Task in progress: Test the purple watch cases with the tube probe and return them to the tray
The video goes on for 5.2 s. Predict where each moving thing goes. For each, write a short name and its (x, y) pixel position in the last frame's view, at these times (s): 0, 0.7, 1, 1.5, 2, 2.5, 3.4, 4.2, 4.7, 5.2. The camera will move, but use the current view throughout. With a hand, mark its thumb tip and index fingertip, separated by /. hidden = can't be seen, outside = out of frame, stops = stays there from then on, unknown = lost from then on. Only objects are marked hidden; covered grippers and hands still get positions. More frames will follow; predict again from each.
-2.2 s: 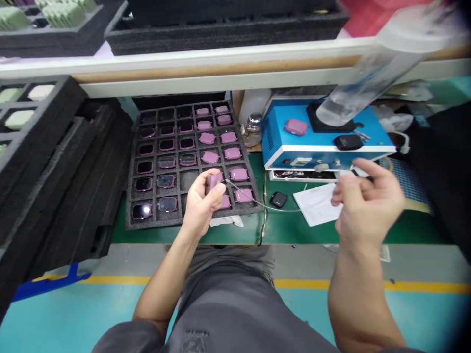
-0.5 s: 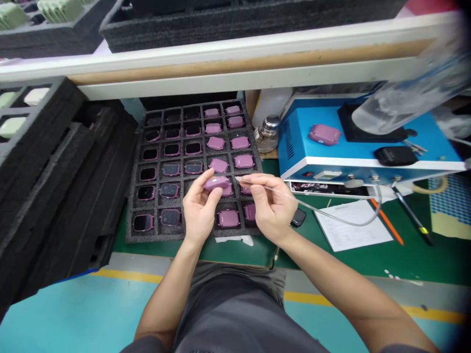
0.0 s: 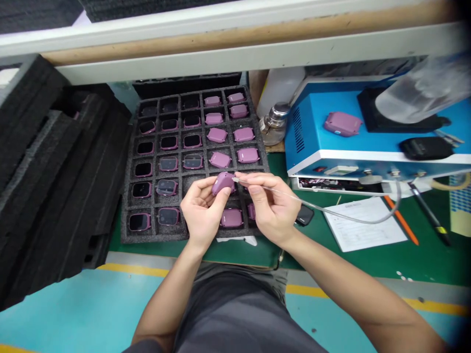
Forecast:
purple watch case: (223, 183) (223, 184) (223, 182) (221, 179) (225, 185) (221, 184) (222, 179) (201, 220) (201, 220) hidden
purple watch case: (193, 163) (193, 163) (193, 163) (193, 163) (193, 163) (193, 163) (193, 163) (194, 167) (220, 173) (233, 185)
left hand: (233, 187)/(218, 180) (233, 187)/(219, 181) (233, 187)/(219, 179) (233, 184)/(217, 175) (234, 190)/(221, 182) (230, 190)/(219, 180) (233, 186)/(219, 176) (192, 172)/(198, 165) (216, 176)/(214, 163) (236, 188)/(230, 173)
right hand: (253, 187)/(246, 185) (250, 186)/(244, 185) (251, 183)/(242, 184) (249, 180)/(241, 180) (248, 188)/(242, 186) (246, 186)/(240, 184) (248, 181)/(240, 180) (255, 189)/(249, 184) (264, 188)/(252, 184) (257, 187)/(247, 184)

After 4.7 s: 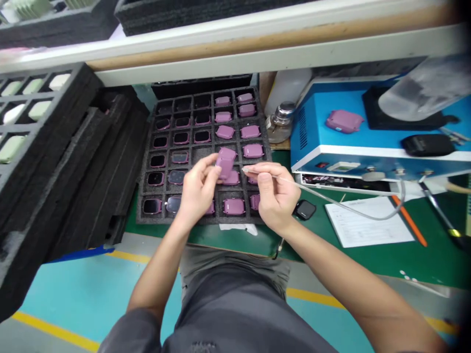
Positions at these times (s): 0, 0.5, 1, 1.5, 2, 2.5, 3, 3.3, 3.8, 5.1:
purple watch case: (225, 162) (236, 172) (236, 172) (235, 170) (234, 167) (234, 168) (234, 168) (233, 168) (234, 168) (203, 162)
left hand: (222, 165)/(221, 155) (239, 175)/(234, 163) (238, 177)/(235, 164) (235, 176)/(233, 162) (236, 171)/(229, 160) (236, 171)/(229, 160) (236, 172)/(229, 160) (237, 171)/(229, 160) (237, 172)/(229, 160) (202, 163)/(206, 156)
right hand: (263, 174)/(253, 172) (257, 174)/(248, 172) (255, 174)/(248, 172) (255, 173)/(246, 171) (255, 168)/(245, 168) (255, 167)/(245, 167) (255, 167)/(244, 167) (256, 167)/(244, 168) (255, 168)/(244, 167) (262, 174)/(252, 172)

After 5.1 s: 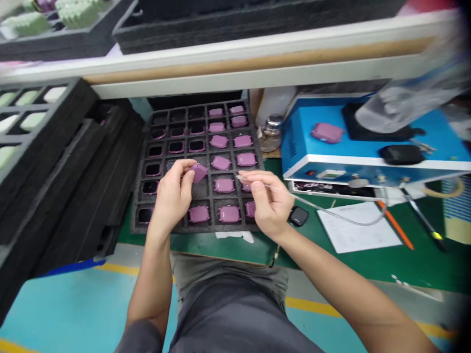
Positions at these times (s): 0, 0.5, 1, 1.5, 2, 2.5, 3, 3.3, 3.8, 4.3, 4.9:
clear tube probe: (306, 202) (299, 203) (306, 202) (300, 200) (298, 199) (298, 199) (302, 197) (306, 196) (305, 198) (303, 197) (299, 212)
purple watch case: (198, 173) (196, 184) stops
purple watch case: (197, 146) (198, 147) (233, 181) (231, 180) (231, 180) (231, 179) (231, 176) (233, 175) (231, 176) (230, 177) (228, 180)
left hand: (197, 174)/(201, 166) (196, 153)/(200, 146) (231, 182)/(229, 177) (233, 183)/(230, 176) (233, 183)/(231, 177) (233, 183)/(231, 178) (233, 181)/(229, 175) (234, 179)/(228, 173) (233, 181)/(228, 174) (233, 181)/(228, 175) (225, 178)/(225, 172)
right hand: (254, 184)/(245, 182) (249, 186)/(241, 185) (255, 181)/(246, 178) (249, 182)/(241, 181) (250, 182)/(242, 181) (249, 182)/(242, 180) (249, 178)/(240, 178) (251, 175)/(241, 176) (248, 177)/(240, 178) (247, 178)/(239, 178) (238, 181)/(239, 167)

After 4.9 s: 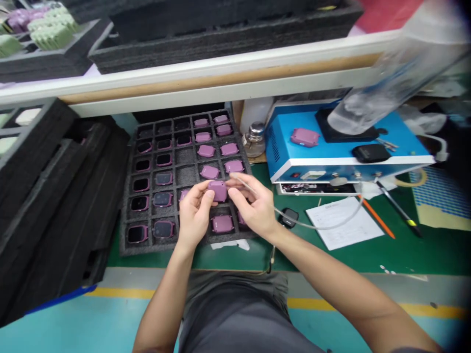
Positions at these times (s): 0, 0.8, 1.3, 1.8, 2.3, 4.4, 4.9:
clear tube probe: (288, 218) (282, 218) (279, 223) (273, 232) (283, 241) (303, 246) (301, 258)
purple watch case: (185, 194) (185, 194) (185, 194) (185, 194) hidden (201, 202) (197, 205)
purple watch case: (217, 191) (190, 194) (187, 200) (177, 202) (176, 202) (182, 190) (182, 190)
purple watch case: hidden (213, 198) (213, 198) (210, 199) (198, 197) hidden (214, 203)
left hand: (214, 190)/(214, 183) (189, 202)/(183, 193) (194, 204)/(192, 198) (187, 208)/(185, 204) (199, 197)/(196, 192) (201, 193)/(203, 194) (202, 195)/(202, 196)
right hand: (227, 192)/(227, 177) (224, 192)/(224, 192) (223, 195)/(223, 197) (210, 202)/(206, 201) (205, 202)/(200, 204) (208, 207)/(210, 203) (215, 232)/(222, 200)

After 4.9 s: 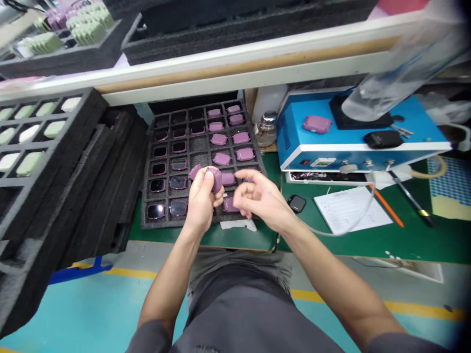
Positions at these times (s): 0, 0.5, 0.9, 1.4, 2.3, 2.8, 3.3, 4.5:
clear tube probe: (305, 227) (310, 227) (313, 191) (308, 191) (313, 191) (310, 190) (309, 190) (295, 227)
purple watch case: (213, 179) (221, 173) (233, 171) (236, 169) (238, 169) (237, 167) (238, 169) (217, 168)
left hand: (219, 170)/(217, 174) (236, 172)/(224, 170) (238, 174)/(231, 163) (243, 175)/(235, 162) (243, 175)/(236, 162) (243, 173)/(235, 159) (244, 173)/(235, 160) (211, 164)/(227, 164)
right hand: (228, 204)/(234, 180) (292, 230)/(285, 226) (265, 180)/(261, 178) (257, 173)/(253, 171) stops

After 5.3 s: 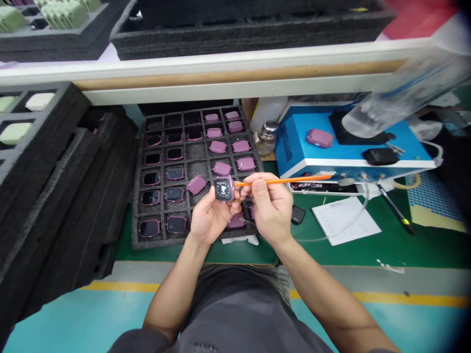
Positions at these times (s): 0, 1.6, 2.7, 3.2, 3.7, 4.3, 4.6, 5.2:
purple watch case: (224, 189) (373, 132) hidden hidden hidden hidden hidden hidden
purple watch case: (197, 184) (197, 184) (197, 184) (197, 184) (197, 184) (203, 190) (190, 193) (198, 189)
orange stick tool: (283, 180) hidden hidden (408, 171) (367, 211) stops
left hand: (216, 180)/(237, 189) (366, 149)/(390, 106) unknown

